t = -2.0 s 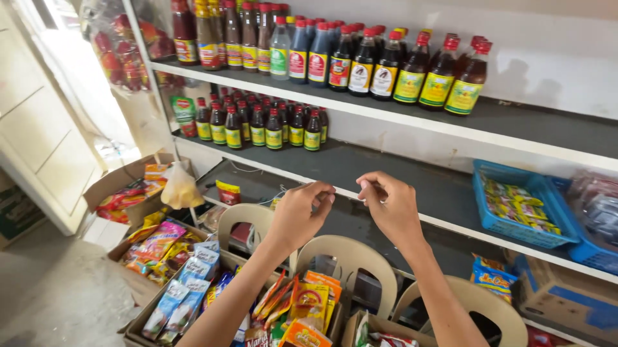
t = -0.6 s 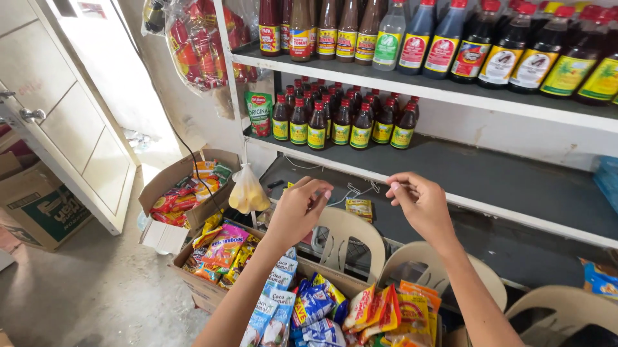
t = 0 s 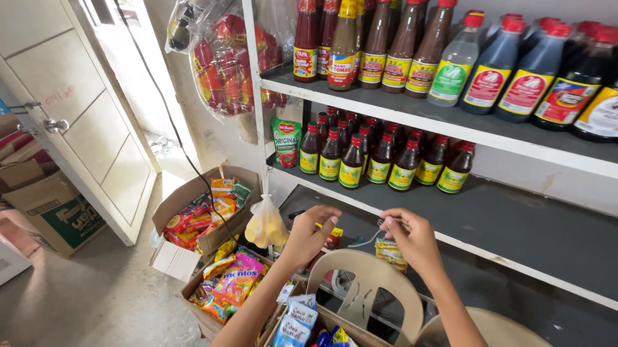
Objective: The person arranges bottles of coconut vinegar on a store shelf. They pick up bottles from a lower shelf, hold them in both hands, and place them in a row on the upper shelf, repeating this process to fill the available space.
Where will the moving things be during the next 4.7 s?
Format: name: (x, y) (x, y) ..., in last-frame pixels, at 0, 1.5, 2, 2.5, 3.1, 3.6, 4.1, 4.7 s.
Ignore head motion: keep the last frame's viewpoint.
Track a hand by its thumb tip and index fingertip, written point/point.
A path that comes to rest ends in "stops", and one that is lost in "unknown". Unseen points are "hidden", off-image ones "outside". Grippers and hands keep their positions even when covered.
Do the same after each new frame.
coconut vinegar bottle with red cap: (330, 158) (323, 161) (329, 167) (328, 178) (323, 181) (313, 196) (315, 220) (393, 338)
coconut vinegar bottle with red cap: (351, 164) (351, 164) (345, 177) (347, 182) (344, 188) (372, 212) (402, 266) outside
left hand: (335, 219)/(338, 212) (313, 149)/(312, 136) (322, 161)/(313, 143) (327, 167)/(322, 154) (320, 175)/(318, 163) (308, 172)/(312, 161) (309, 186)/(318, 180) (419, 314)/(437, 291)
right hand: (388, 220)/(383, 218) (345, 190)/(349, 180) (337, 177)/(355, 162) (341, 166)/(351, 160) (341, 180)/(348, 173) (376, 192)/(382, 182) (421, 234)/(425, 216) outside

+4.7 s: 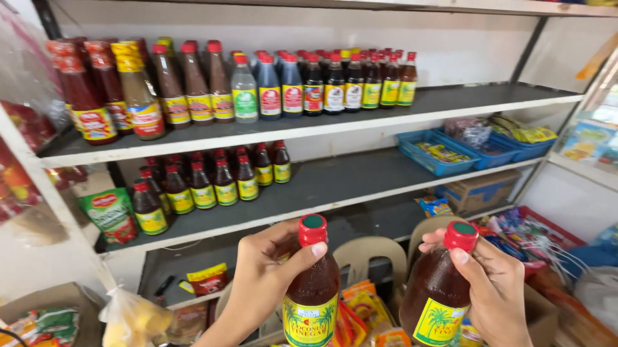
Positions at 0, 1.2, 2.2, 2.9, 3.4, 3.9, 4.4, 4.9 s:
coconut vinegar bottle with red cap: (311, 291) (480, 204) (492, 151) (481, 99) (450, 77) (424, 84) stops
coconut vinegar bottle with red cap: (440, 294) (609, 207) (563, 142) (570, 117) (535, 71) (478, 74) (462, 81) (459, 81)
left hand: (319, 248)/(319, 231) (482, 174)/(477, 166) (494, 130)/(486, 125) (485, 79)/(478, 73) (458, 58)/(453, 57) (431, 63)/(427, 60) (428, 65)/(420, 66) (427, 71)/(416, 65)
right hand: (453, 247)/(438, 234) (589, 181)/(570, 177) (543, 130)/(531, 130) (544, 110)/(534, 108) (513, 61)/(511, 59) (466, 60)/(462, 62) (449, 66)/(446, 71) (441, 104)/(444, 88)

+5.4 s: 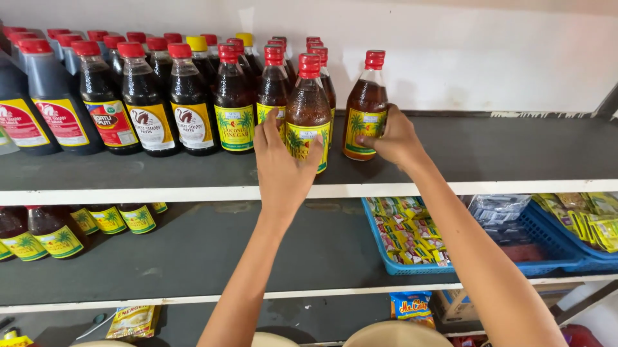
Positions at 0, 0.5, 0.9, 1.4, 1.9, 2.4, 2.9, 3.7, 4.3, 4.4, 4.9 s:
coconut vinegar bottle with red cap: (308, 120) (301, 105) (296, 103) (295, 102) (301, 94) (297, 102) (331, 129) (363, 128) (357, 122) (358, 120) (355, 109)
coconut vinegar bottle with red cap: (366, 110) (346, 87) (342, 85) (343, 81) (345, 79) (341, 66) stops
left hand: (318, 138)/(273, 109) (325, 141)/(275, 108) (323, 144)/(271, 112) (324, 144)/(272, 110) (327, 142)/(275, 108) (322, 135)/(261, 105) (347, 149)/(316, 147) (362, 144)/(339, 145) (333, 150)/(326, 145) (337, 147)/(327, 149) (340, 160)/(330, 134)
right hand: (357, 139)/(374, 114) (341, 114)/(360, 88) (339, 111)/(354, 85) (335, 110)/(352, 87) (336, 108)/(355, 88) (363, 131)/(375, 114) (388, 144)/(387, 140) (368, 158)/(379, 120) (352, 151)/(381, 112) (350, 150)/(376, 116) (347, 139)/(371, 115)

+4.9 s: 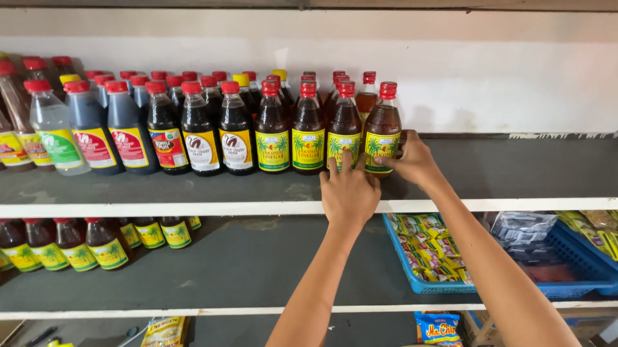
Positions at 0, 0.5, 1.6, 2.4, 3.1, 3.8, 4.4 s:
coconut vinegar bottle with red cap: (382, 132) (378, 122) (373, 117) (379, 117) stops
left hand: (370, 177)/(360, 155) (371, 179)/(357, 156) (370, 176)/(357, 179) (371, 168)/(356, 181) (371, 178)/(362, 185) (351, 255)/(357, 225) outside
right hand: (374, 159)/(396, 138) (373, 149)/(385, 131) (379, 147)/(385, 121) (365, 162)/(397, 127) (380, 178)/(382, 176) (391, 221)/(394, 192) (260, 339)/(268, 305)

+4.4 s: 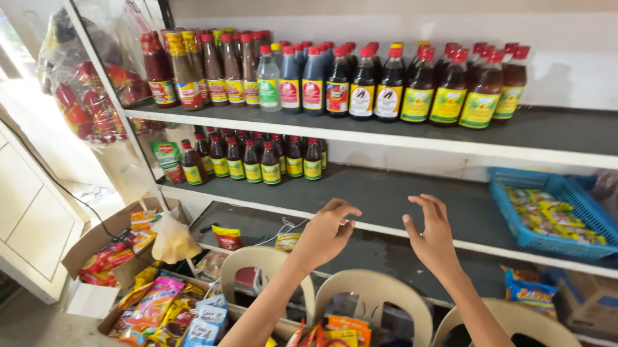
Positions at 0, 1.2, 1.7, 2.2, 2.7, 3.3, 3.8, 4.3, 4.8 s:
left hand: (351, 224)/(358, 216) (227, 239)/(232, 227) (198, 233)/(202, 220) (142, 210)/(151, 202) (158, 210)/(166, 205) (156, 205)/(156, 190) (183, 213)/(188, 202) (178, 186)/(178, 174) (191, 159)/(182, 147)
right hand: (406, 218)/(413, 199) (300, 234)/(300, 218) (246, 231)/(246, 217) (182, 209)/(186, 197) (205, 210)/(209, 200) (192, 213)/(195, 203) (160, 207)/(164, 200) (188, 217)/(188, 211) (197, 218)/(198, 215)

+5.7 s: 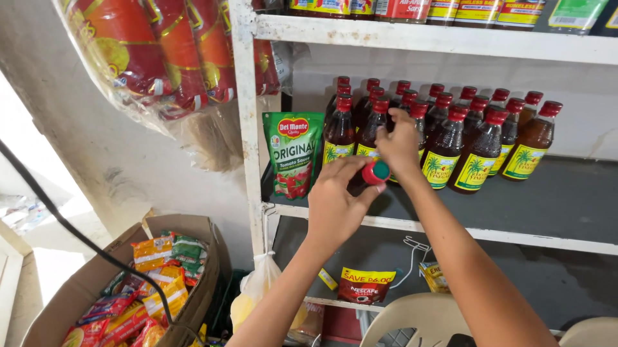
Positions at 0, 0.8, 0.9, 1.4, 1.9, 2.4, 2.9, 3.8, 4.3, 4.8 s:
coconut vinegar bottle with red cap: (363, 179) (345, 187) (349, 191) (381, 177) (414, 315) outside hidden hidden hidden hidden
coconut vinegar bottle with red cap: (372, 132) (378, 159) (382, 163) (447, 180) outside hidden hidden hidden hidden hidden
left hand: (380, 188)/(368, 162) (360, 190)/(350, 160) (364, 196)/(357, 167) (417, 176)/(399, 131) (478, 250)/(465, 216) unknown
right hand: (380, 125)/(387, 113) (378, 153)/(388, 137) (382, 159)/(391, 141) (466, 172)/(470, 143) outside unknown

